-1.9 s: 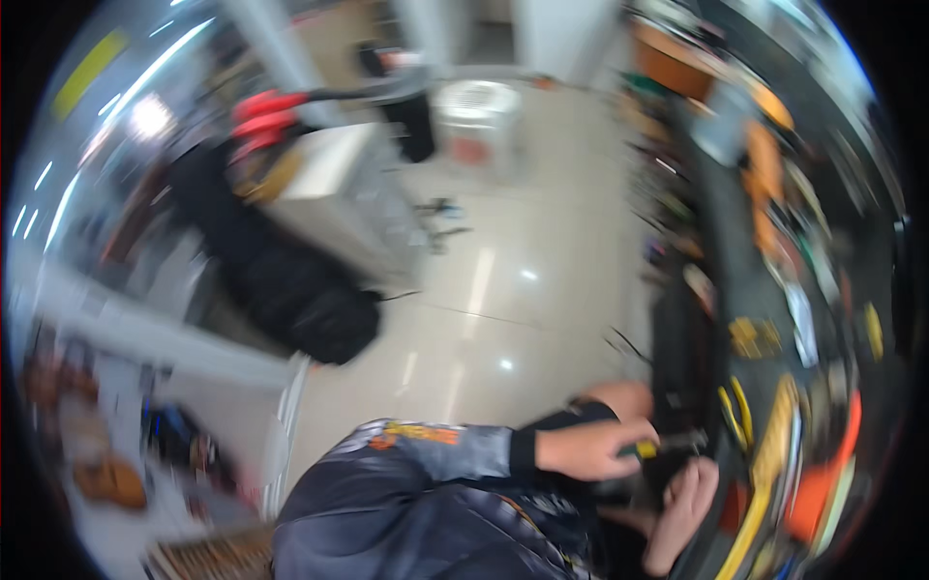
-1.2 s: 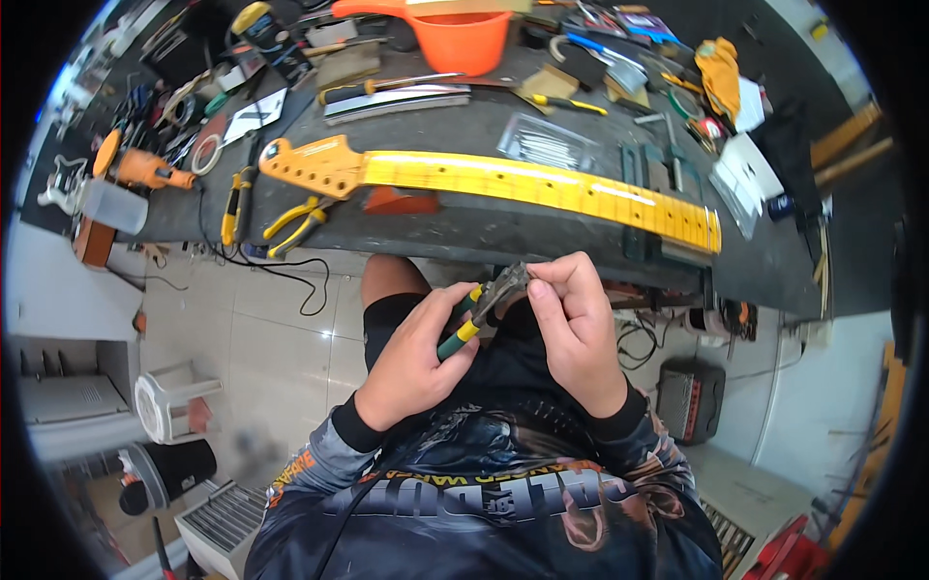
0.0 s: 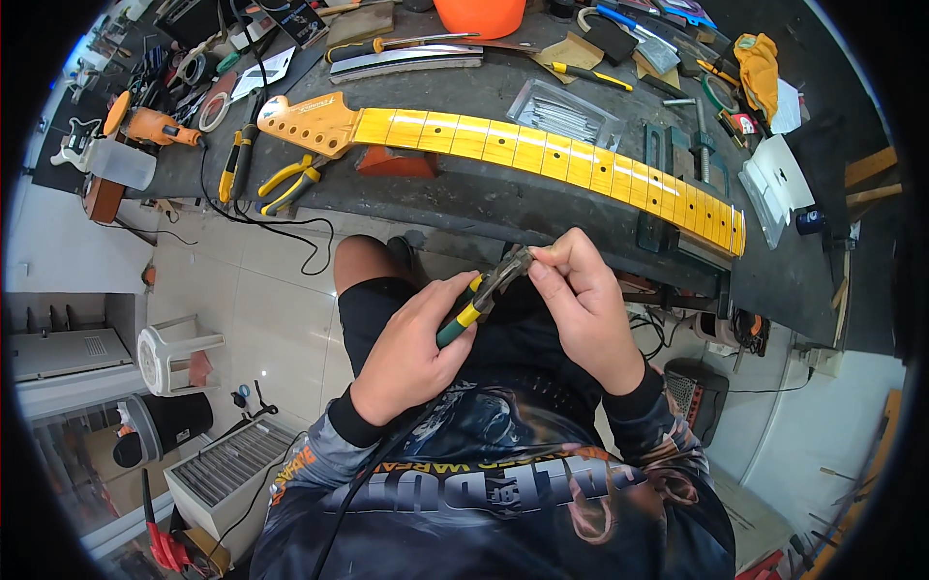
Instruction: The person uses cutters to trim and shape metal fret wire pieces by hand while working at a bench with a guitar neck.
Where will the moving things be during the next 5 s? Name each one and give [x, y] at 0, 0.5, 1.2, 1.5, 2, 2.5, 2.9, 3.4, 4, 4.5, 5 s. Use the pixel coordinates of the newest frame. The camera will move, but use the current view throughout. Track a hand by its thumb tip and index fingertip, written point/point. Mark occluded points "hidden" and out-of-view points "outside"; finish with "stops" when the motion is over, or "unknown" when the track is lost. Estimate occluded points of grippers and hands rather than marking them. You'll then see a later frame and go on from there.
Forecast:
green and yellow handled fret nippers: [480, 297] [460, 296] [475, 297] [474, 297] [455, 293] [442, 281] [424, 295] [375, 316] [367, 326] stops
small yellow-handled pliers: [295, 180] [295, 180] [295, 180] [295, 180] [295, 180] [295, 180] [295, 180] [295, 180] [299, 176] [269, 253] [428, 300]
piece of metal fret wire: [531, 254] [532, 252] [528, 257] [526, 257] [530, 256] [524, 261] [508, 265] [513, 287] [518, 306] [465, 304] [447, 300]
left hand: [468, 324]/[474, 277] [474, 320]/[468, 298] [471, 317]/[469, 269] [473, 319]/[470, 272] [463, 311]/[455, 301] [456, 295]/[455, 292] [444, 309]/[436, 278] [391, 341]/[362, 285] [278, 205]/[286, 165] [290, 251]/[285, 239] [447, 305]/[458, 280]
right hand: [532, 267]/[541, 268] [535, 271]/[534, 264] [533, 267]/[530, 264] [531, 267]/[528, 261] [532, 268]/[529, 262] [527, 272]/[519, 270] [516, 278]/[503, 281] [554, 330]/[560, 326] [530, 312]/[534, 304] [475, 314]/[482, 304] [454, 311]/[460, 302]

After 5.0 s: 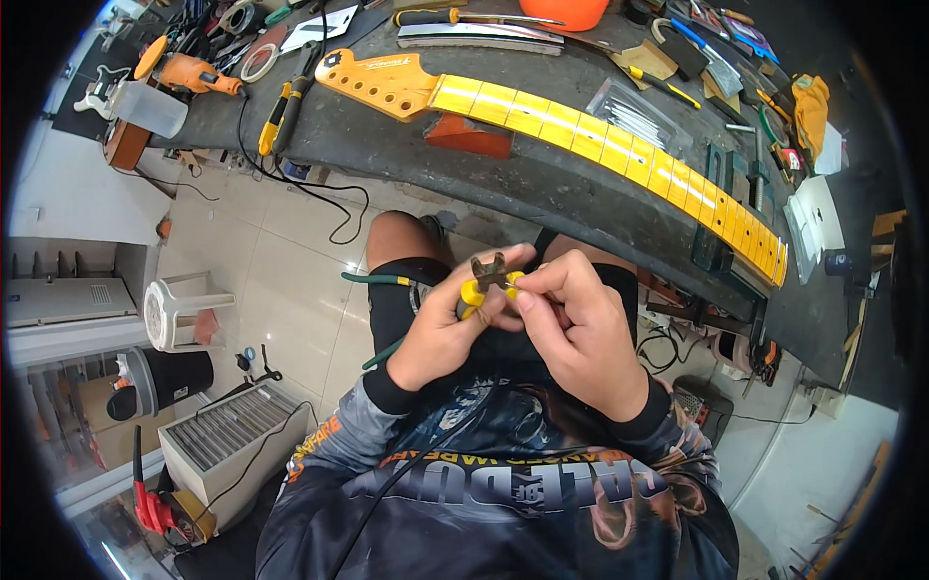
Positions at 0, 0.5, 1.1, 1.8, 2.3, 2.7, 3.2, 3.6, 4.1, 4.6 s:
small yellow-handled pliers: [488, 284] [506, 291] [493, 285] [489, 283] [493, 291] [543, 308] [549, 302] [539, 306] [531, 307] [442, 293]
piece of metal fret wire: [512, 287] [529, 287] [516, 298] [511, 299] [515, 303] [577, 305] [576, 297] [561, 309] [555, 325] [568, 331]
left hand: [503, 291]/[516, 267] [513, 304]/[532, 249] [491, 285]/[506, 229] [487, 284]/[506, 230] [505, 287]/[505, 258] [556, 323]/[548, 302] [562, 322]/[547, 319] [549, 316]/[553, 299] [543, 309]/[561, 274] [480, 293]/[467, 265]
right hand: [519, 299]/[525, 290] [535, 301]/[544, 291] [519, 314]/[525, 298] [517, 315]/[525, 303] [522, 316]/[530, 307] [582, 305]/[578, 313] [577, 300]/[577, 307] [566, 315]/[569, 319] [551, 340]/[570, 328] [562, 344]/[579, 332]

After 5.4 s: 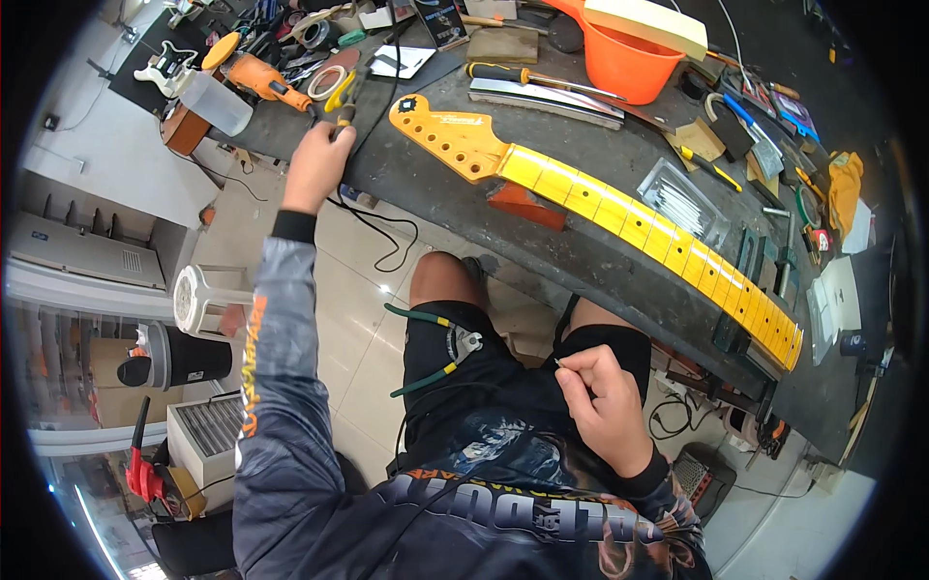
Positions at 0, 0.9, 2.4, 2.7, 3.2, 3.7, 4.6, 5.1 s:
green and yellow handled fret nippers: [441, 344] [441, 344] [441, 344] [441, 344] [441, 344] [441, 344] [377, 300] [527, 332]
yellow and black end cutters: [335, 128] [451, 298] [545, 371] [574, 386] [471, 328] [360, 134] [351, 163] [351, 163]
piece of metal fret wire: [559, 364] [557, 346] [610, 376] [626, 391] hidden hidden hidden [591, 321]
left hand: [351, 133]/[339, 136] [443, 293]/[451, 252] [508, 377]/[526, 351] [561, 401]/[546, 378] [491, 330]/[485, 323] [363, 150]/[342, 132] [389, 311]/[380, 287] [496, 359]/[519, 291]
right hand: [562, 375]/[571, 371] [559, 365]/[568, 353] [617, 382]/[622, 380] [632, 394]/[636, 394] [623, 391]/[623, 389] [584, 371]/[585, 368] [570, 341]/[565, 342] [593, 329]/[595, 321]

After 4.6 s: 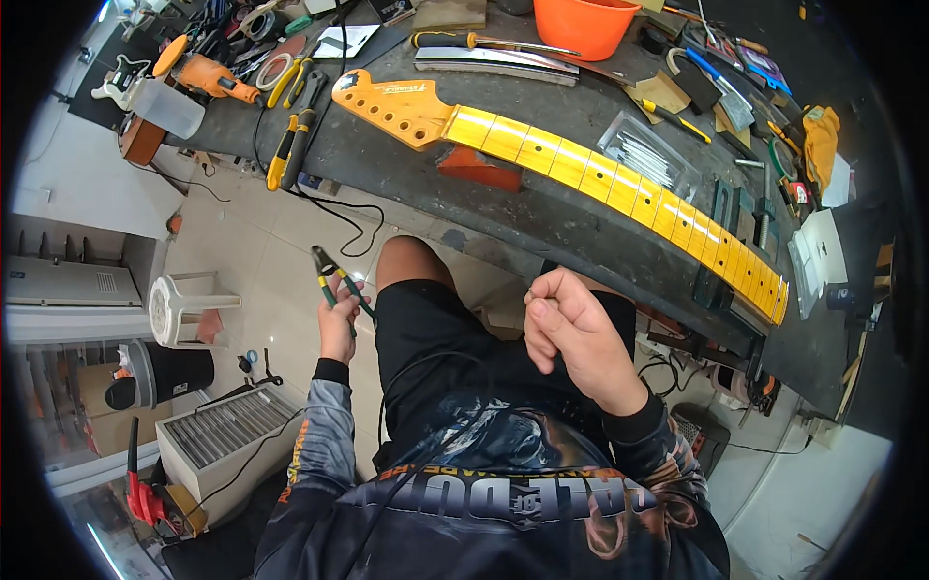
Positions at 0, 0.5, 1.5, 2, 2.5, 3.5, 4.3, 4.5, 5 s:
green and yellow handled fret nippers: [337, 286] [481, 297] [522, 327] [512, 331] [512, 331] [502, 327] [516, 333] stops
left hand: [354, 297]/[343, 273] [461, 332]/[476, 258] [485, 360]/[514, 286] [501, 349]/[512, 301] [493, 359]/[508, 286] [495, 347]/[503, 296] [502, 357]/[516, 291] [506, 351]/[507, 310] [502, 358]/[513, 289]
right hand: [534, 305]/[529, 307] [557, 290]/[560, 282] [568, 297]/[568, 289] [559, 299]/[562, 298] [567, 298]/[563, 294] [571, 299]/[571, 298] [564, 303]/[567, 299] [561, 304]/[566, 302] [571, 300]/[568, 298]

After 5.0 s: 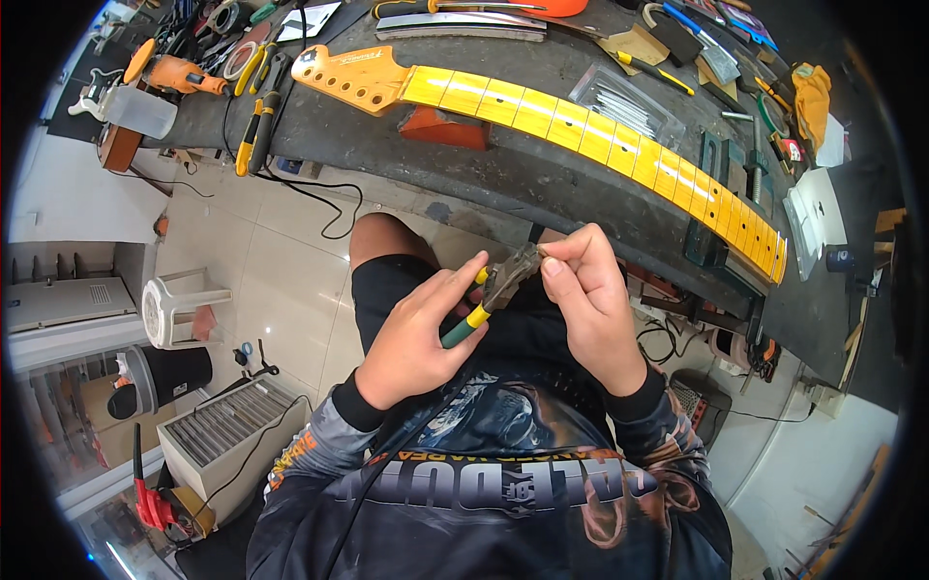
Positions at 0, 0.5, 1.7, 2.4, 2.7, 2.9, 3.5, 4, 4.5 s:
green and yellow handled fret nippers: [485, 297] [487, 300] [436, 272] [486, 219] [528, 217] [554, 226] [622, 323] [632, 332] [630, 331]
piece of metal fret wire: [543, 252] [543, 255] [541, 256] [561, 302] [595, 307] [610, 322] [785, 269] [781, 265] [777, 264]
left hand: [481, 328]/[487, 254] [481, 331]/[490, 256] [463, 291]/[464, 255] [558, 297]/[545, 253] [595, 310]/[583, 265] [607, 324]/[602, 275] [632, 353]/[651, 321] stops
right hand: [548, 261]/[546, 259] [546, 264]/[545, 261] [548, 267]/[543, 266] [550, 351]/[581, 258] [574, 358]/[609, 271] [593, 366]/[624, 282] [780, 304]/[802, 244] [779, 300]/[794, 244] [779, 300]/[793, 244]

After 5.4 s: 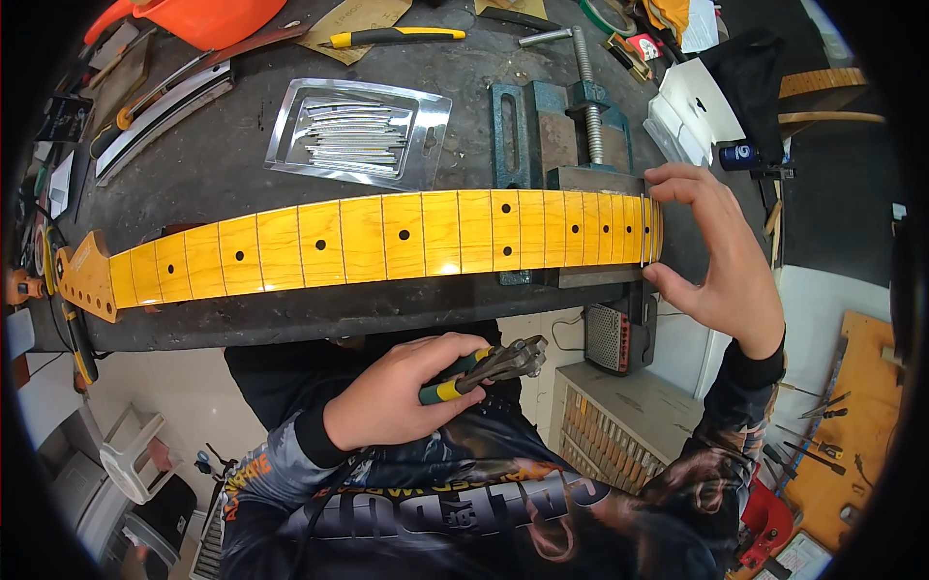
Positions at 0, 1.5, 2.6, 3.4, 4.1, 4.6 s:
green and yellow handled fret nippers: [472, 374] [295, 375] [285, 394] [353, 383] stops
piece of metal fret wire: [649, 229] [412, 411] [378, 417] [409, 349] [401, 336] [398, 339]
left hand: [480, 403]/[491, 356] [408, 431]/[391, 374] [386, 437]/[356, 381] [342, 424]/[322, 339] [341, 429]/[325, 343] [352, 402]/[336, 360]
right hand: [661, 270]/[667, 198] [429, 440]/[404, 387] [378, 412]/[366, 421] [405, 360]/[400, 342] [404, 349]/[397, 336] [404, 354]/[400, 343]

